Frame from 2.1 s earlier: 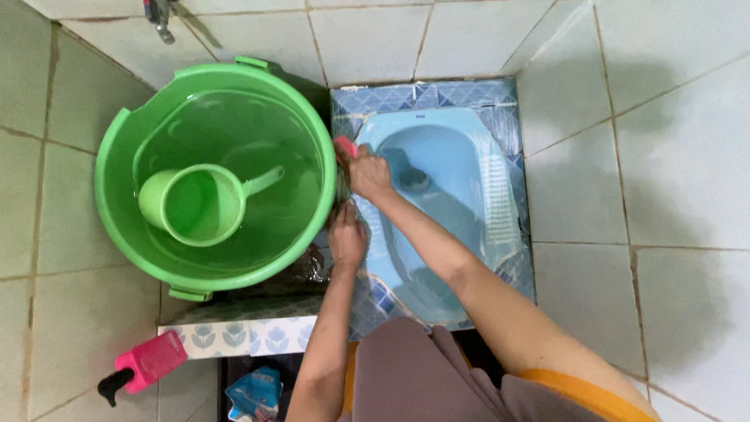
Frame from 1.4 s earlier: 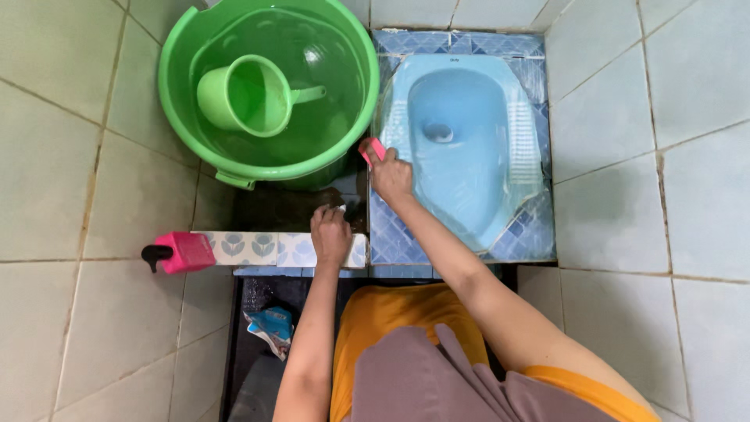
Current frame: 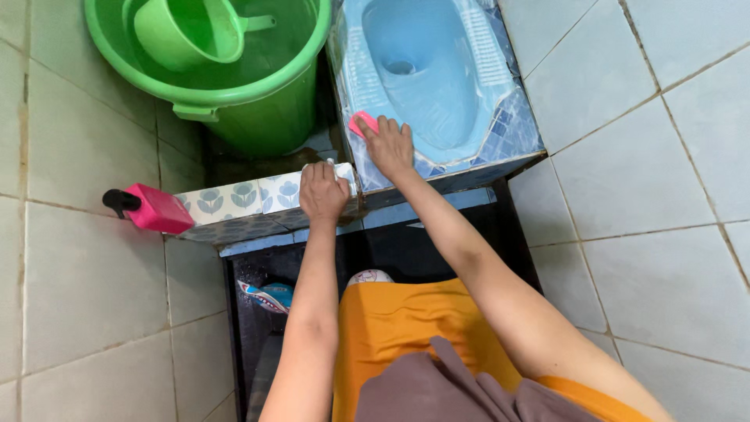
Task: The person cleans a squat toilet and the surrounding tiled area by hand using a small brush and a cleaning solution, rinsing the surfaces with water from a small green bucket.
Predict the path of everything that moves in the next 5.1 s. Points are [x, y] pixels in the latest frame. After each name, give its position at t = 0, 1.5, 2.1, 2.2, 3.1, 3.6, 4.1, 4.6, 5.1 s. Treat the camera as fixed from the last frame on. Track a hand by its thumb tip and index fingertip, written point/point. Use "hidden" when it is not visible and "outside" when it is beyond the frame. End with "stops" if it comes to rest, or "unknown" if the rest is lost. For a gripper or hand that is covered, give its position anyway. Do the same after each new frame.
pink scrub brush: [367, 127] [521, 142] [536, 132] [530, 135] [538, 141] [548, 144] [550, 131] [539, 99] [539, 88]
left hand: [337, 177]/[331, 163] [373, 168]/[358, 152] [455, 174]/[450, 142] stops
right hand: [373, 139]/[359, 119] [505, 156]/[523, 132] [530, 141]/[541, 122] [523, 145]/[535, 126] [524, 153]/[541, 132] [543, 161]/[547, 138] [545, 150]/[549, 129] [536, 116]/[538, 99] [534, 105]/[533, 83]

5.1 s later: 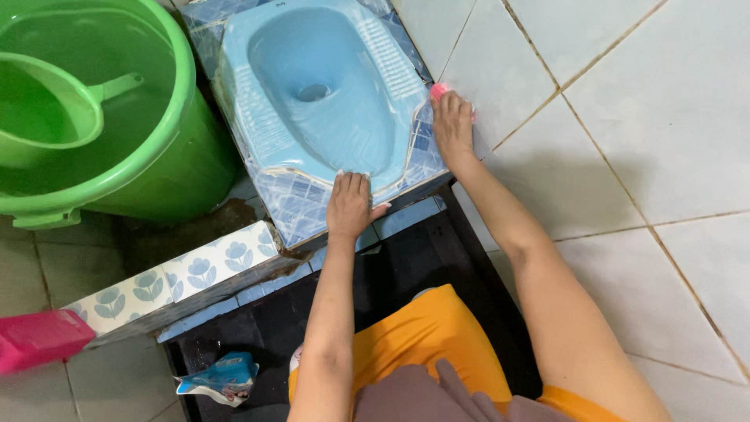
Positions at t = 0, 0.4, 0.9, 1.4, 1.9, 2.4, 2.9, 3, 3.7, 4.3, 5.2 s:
pink scrub brush: [444, 96] [455, 49] [464, 18] [462, 71] [469, 127] [477, 134] [395, 195] [419, 185] [394, 204] [361, 223] [331, 241]
left hand: [385, 209]/[364, 175] [385, 207]/[363, 173] [382, 209]/[362, 175] [383, 209]/[363, 176] [385, 207]/[364, 176] [382, 208]/[363, 178] [371, 201]/[363, 179] [358, 207]/[357, 187] [273, 239]/[256, 226] [268, 247]/[256, 236] [272, 248]/[263, 237]
right hand: [444, 114]/[437, 93] [452, 75]/[446, 47] [468, 51]/[454, 16] [465, 93]/[455, 66] [472, 145]/[461, 123] [477, 152]/[471, 128] [399, 218]/[390, 190] [423, 202]/[414, 175] [384, 217]/[397, 191] [351, 224]/[365, 214] [314, 249]/[349, 238]

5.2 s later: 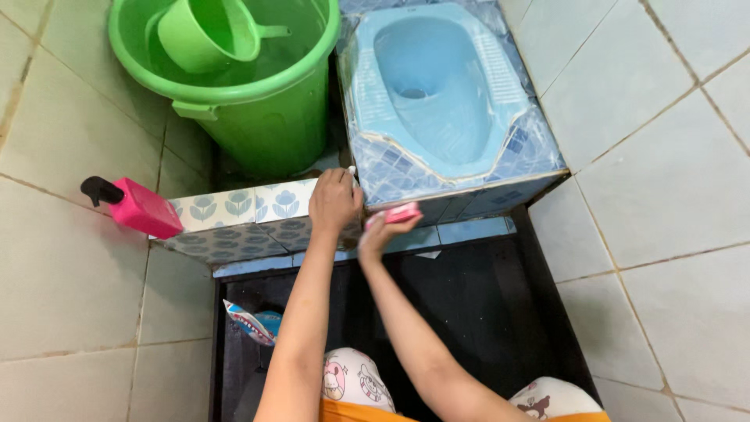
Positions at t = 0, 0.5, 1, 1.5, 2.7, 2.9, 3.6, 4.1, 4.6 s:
pink scrub brush: [396, 215] [377, 222] [372, 224] [368, 223] [433, 205] [377, 213] [374, 215] [391, 207] [407, 209]
right hand: [381, 216]/[413, 217] [368, 231]/[378, 216] [367, 232]/[372, 221] [365, 230]/[369, 222] [418, 206]/[452, 206] [368, 214]/[387, 201] [364, 223]/[377, 214] [377, 214]/[398, 205] [394, 211]/[420, 202]

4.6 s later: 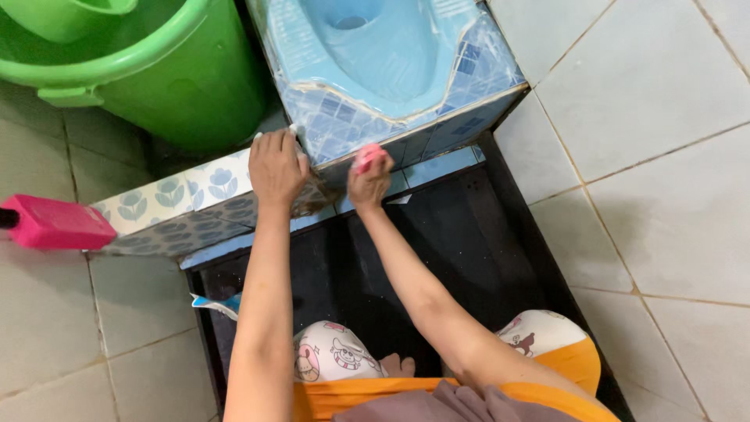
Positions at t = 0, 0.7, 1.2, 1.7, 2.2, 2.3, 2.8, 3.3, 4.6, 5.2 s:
pink scrub brush: [370, 158] [408, 147] [415, 138] [391, 150] [433, 138] [396, 150] [398, 143] [396, 177] hidden [305, 111]
green plastic water dipper: [64, 14] [64, 14] [64, 14] [64, 14] [64, 14] [64, 14] [64, 14] [64, 14] [64, 14] outside
left hand: [300, 150]/[293, 134] [357, 152]/[358, 148] [358, 152]/[357, 137] [359, 155]/[357, 141] [358, 156]/[353, 146] [357, 156]/[353, 145] [355, 155]/[350, 147] [318, 151]/[310, 144] [239, 129]/[237, 137] [77, 53]/[41, 34]
right hand: [357, 162]/[382, 148] [412, 141]/[442, 143] [412, 134]/[451, 135] [392, 151]/[427, 146] [429, 136]/[465, 134] [394, 154]/[434, 146] [391, 147]/[431, 140] [378, 185]/[415, 163] outside outside

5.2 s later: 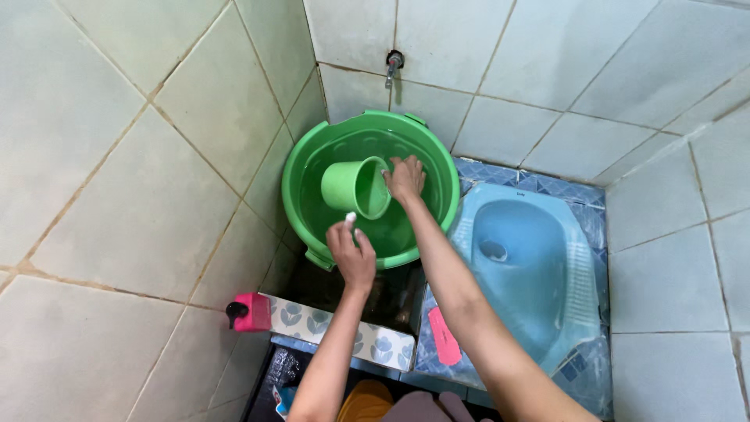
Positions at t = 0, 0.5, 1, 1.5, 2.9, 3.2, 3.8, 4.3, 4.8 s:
pink scrub brush: [444, 335] [444, 335] [444, 335] [444, 335] [444, 335] [444, 335] [441, 323] [386, 416] [420, 374]
green plastic water dipper: [360, 188] [371, 178] [357, 196] [402, 190] [413, 409] [409, 408] [392, 413] stops
left hand: [358, 233]/[351, 217] [344, 206]/[335, 192] [345, 204]/[336, 191] [364, 238]/[357, 221] [390, 410]/[391, 402] [387, 408]/[385, 396] [369, 408]/[367, 392] [371, 394]/[372, 386] [389, 378]/[394, 363]
right hand: [384, 174]/[392, 159] [375, 171]/[376, 167] [380, 174]/[381, 178] [432, 198]/[444, 185] [435, 412]/[438, 401] [432, 411]/[435, 401] [437, 332]/[451, 313] outside/[391, 405] [408, 381]/[418, 362]

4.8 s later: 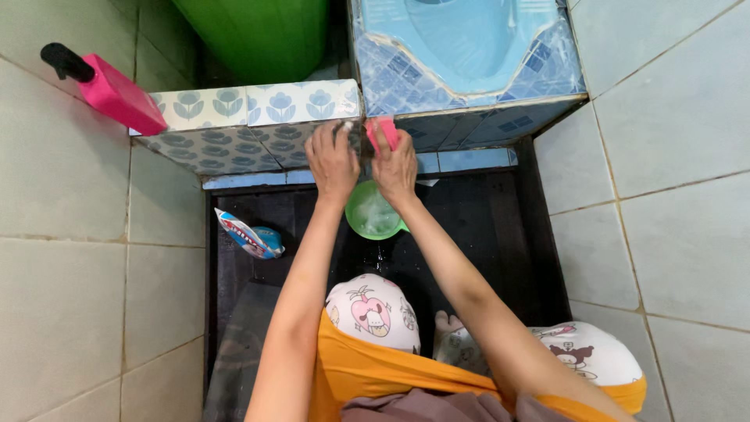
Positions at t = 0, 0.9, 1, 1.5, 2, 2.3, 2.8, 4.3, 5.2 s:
pink scrub brush: [382, 134] [451, 128] [459, 129] [465, 117] [417, 122] [486, 120] [484, 117] [398, 117] [405, 151]
left hand: [350, 149]/[348, 129] [343, 126]/[353, 101] [344, 124]/[354, 102] [342, 124]/[355, 99] [343, 123]/[355, 99] [342, 125]/[357, 100] [339, 126]/[356, 93] [344, 129]/[359, 102] [340, 129]/[363, 103]
right hand: [377, 157]/[377, 125] [430, 129]/[470, 122] [440, 133]/[482, 130] [451, 121]/[490, 117] [403, 121]/[436, 115] [480, 119]/[518, 123] [474, 112]/[510, 120] [397, 111]/[426, 126] [408, 134]/[425, 147]

